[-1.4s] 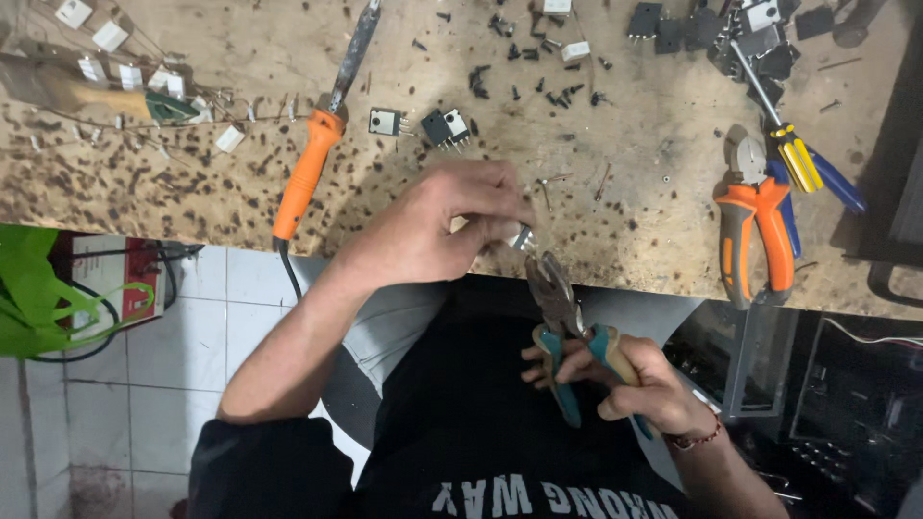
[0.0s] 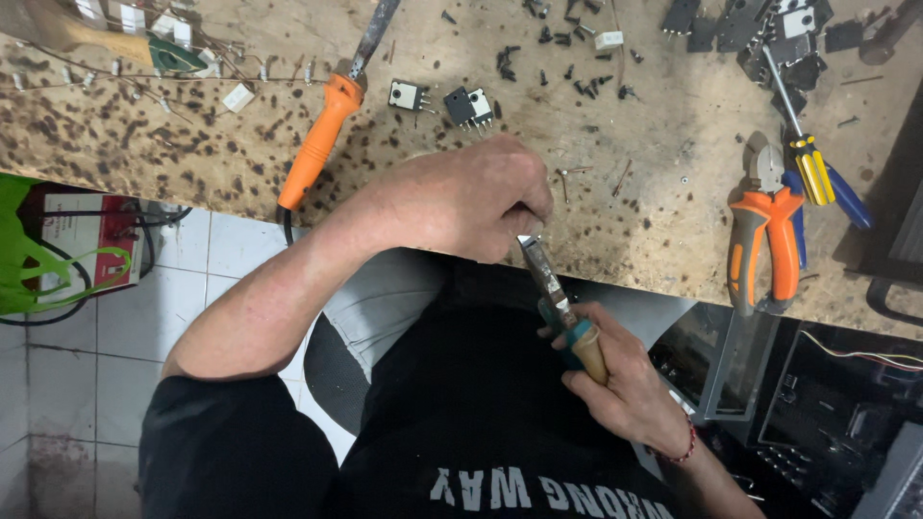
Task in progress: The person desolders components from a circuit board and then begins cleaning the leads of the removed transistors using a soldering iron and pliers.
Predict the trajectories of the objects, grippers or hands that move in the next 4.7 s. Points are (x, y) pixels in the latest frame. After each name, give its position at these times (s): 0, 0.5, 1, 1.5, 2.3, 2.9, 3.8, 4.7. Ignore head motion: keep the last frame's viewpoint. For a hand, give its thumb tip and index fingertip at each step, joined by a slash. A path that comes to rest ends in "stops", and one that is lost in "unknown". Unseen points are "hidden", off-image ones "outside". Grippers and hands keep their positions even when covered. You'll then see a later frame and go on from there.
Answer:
teal and tan handled pliers: (564, 313) (553, 319) (580, 319) (569, 313) (581, 317) (563, 311) (590, 317) (570, 331)
black and silver transistor: (526, 238) (519, 245) (532, 227) (533, 229) (532, 215) (535, 221) (565, 210) (542, 223)
left hand: (518, 216)/(486, 227) (507, 221)/(487, 224) (535, 224)/(548, 212) (537, 223)/(552, 214) (536, 210)/(546, 204) (535, 215)/(554, 209) (566, 203)/(569, 185) (534, 213)/(545, 230)
right hand: (569, 376)/(558, 352) (565, 367)/(551, 361) (578, 387)/(553, 348) (571, 377)/(559, 357) (585, 396)/(558, 360) (572, 376)/(570, 376) (621, 399)/(592, 391) (611, 418)/(571, 409)

